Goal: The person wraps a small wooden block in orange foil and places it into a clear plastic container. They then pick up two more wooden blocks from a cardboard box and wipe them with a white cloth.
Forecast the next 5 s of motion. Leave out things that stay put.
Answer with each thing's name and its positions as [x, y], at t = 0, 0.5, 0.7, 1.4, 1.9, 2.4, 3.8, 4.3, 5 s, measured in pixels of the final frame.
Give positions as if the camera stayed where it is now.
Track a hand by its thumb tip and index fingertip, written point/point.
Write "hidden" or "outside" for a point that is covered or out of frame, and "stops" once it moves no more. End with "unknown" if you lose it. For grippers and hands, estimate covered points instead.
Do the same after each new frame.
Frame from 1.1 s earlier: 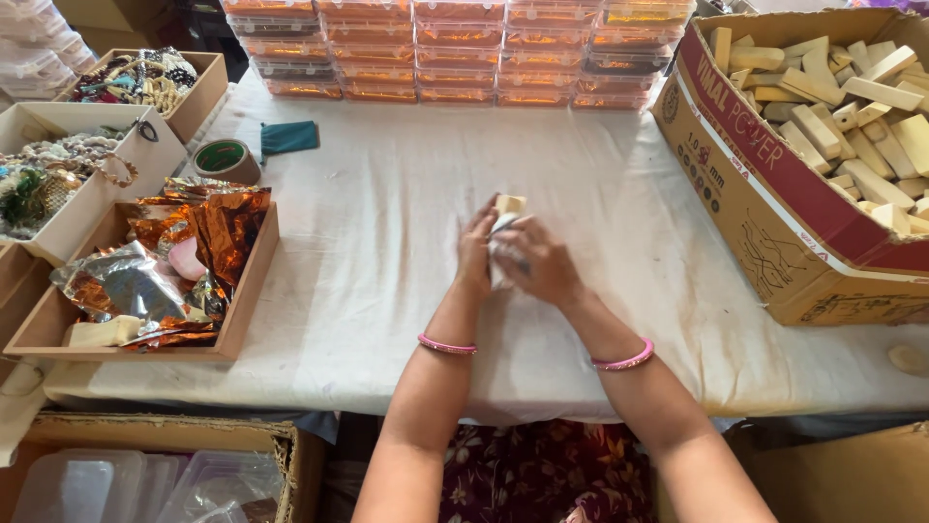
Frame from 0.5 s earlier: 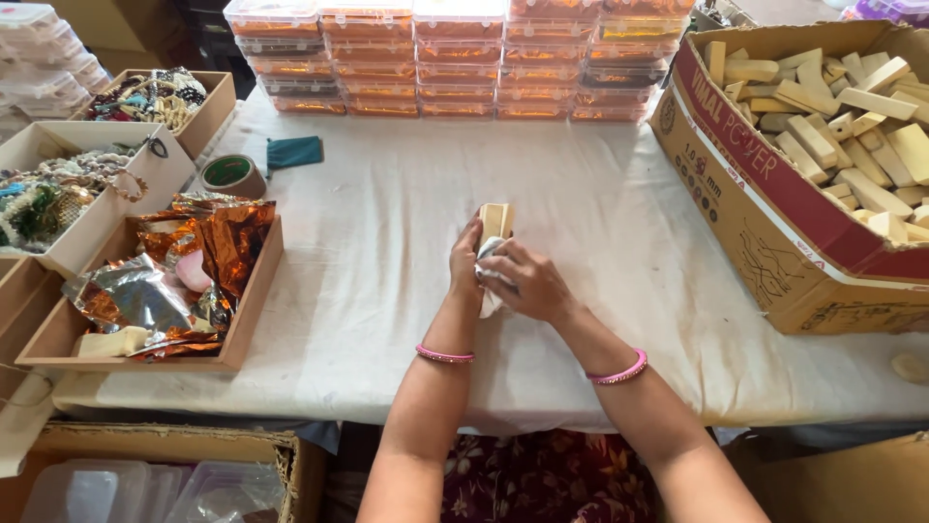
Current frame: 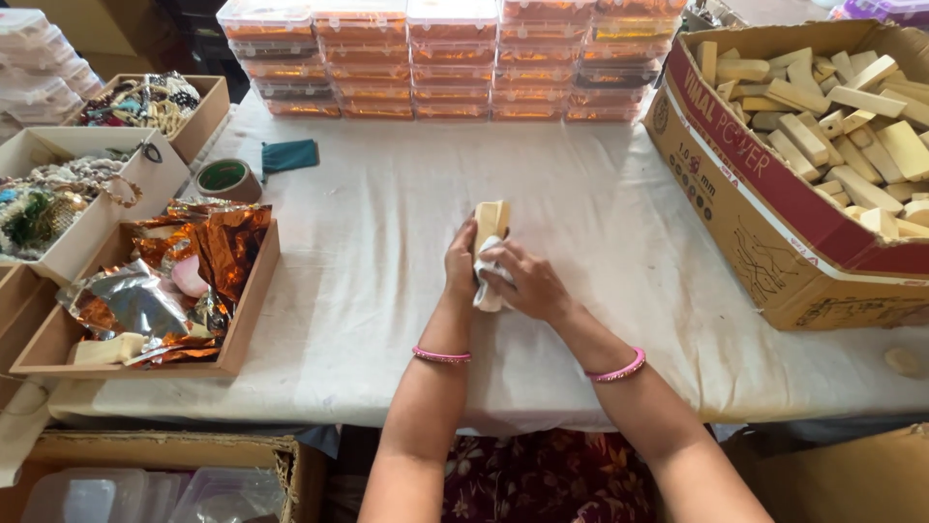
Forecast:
small wooden block: [491, 227] [499, 226] [515, 257] [535, 241] [481, 226] [525, 267] [517, 249] stops
white cloth: [488, 279] [493, 284] [537, 238] [559, 242] [509, 253] [542, 219] [532, 209] [527, 217] [534, 217]
left hand: [473, 224]/[489, 208] [482, 223]/[492, 206] [514, 238]/[526, 218] [540, 257]/[529, 232] [463, 217]/[464, 200] [525, 239]/[540, 231] [513, 232]/[510, 205] [503, 231]/[514, 209] [500, 229]/[516, 217]
right hand: [491, 270]/[493, 250] [494, 267]/[497, 250] [539, 225]/[543, 218] [552, 222]/[551, 217] [501, 261]/[509, 234] [542, 223]/[546, 197] [528, 220]/[541, 203] [519, 238]/[519, 207] [531, 239]/[521, 216]

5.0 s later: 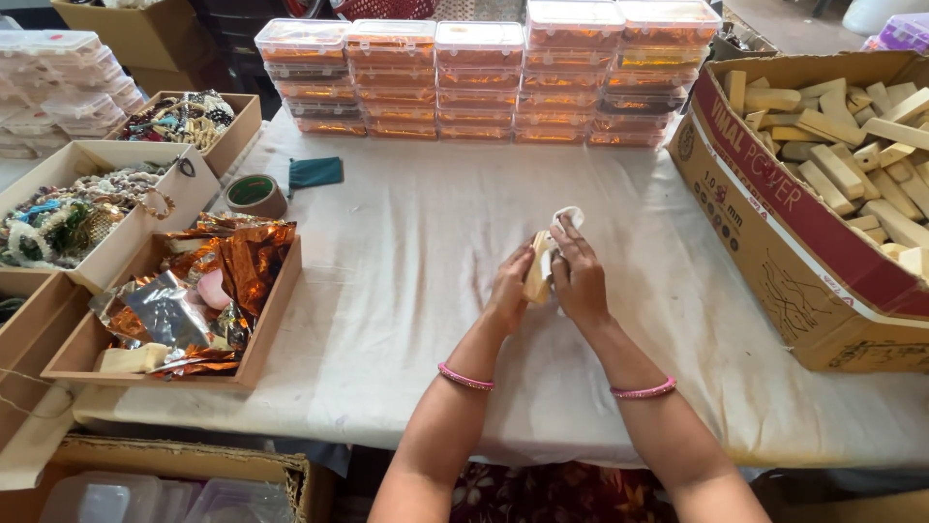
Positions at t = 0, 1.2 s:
white cloth: [557, 237] [565, 265]
left hand: [523, 247]/[539, 236] [555, 271]/[555, 241]
right hand: [554, 259]/[545, 235] [567, 235]/[562, 234]

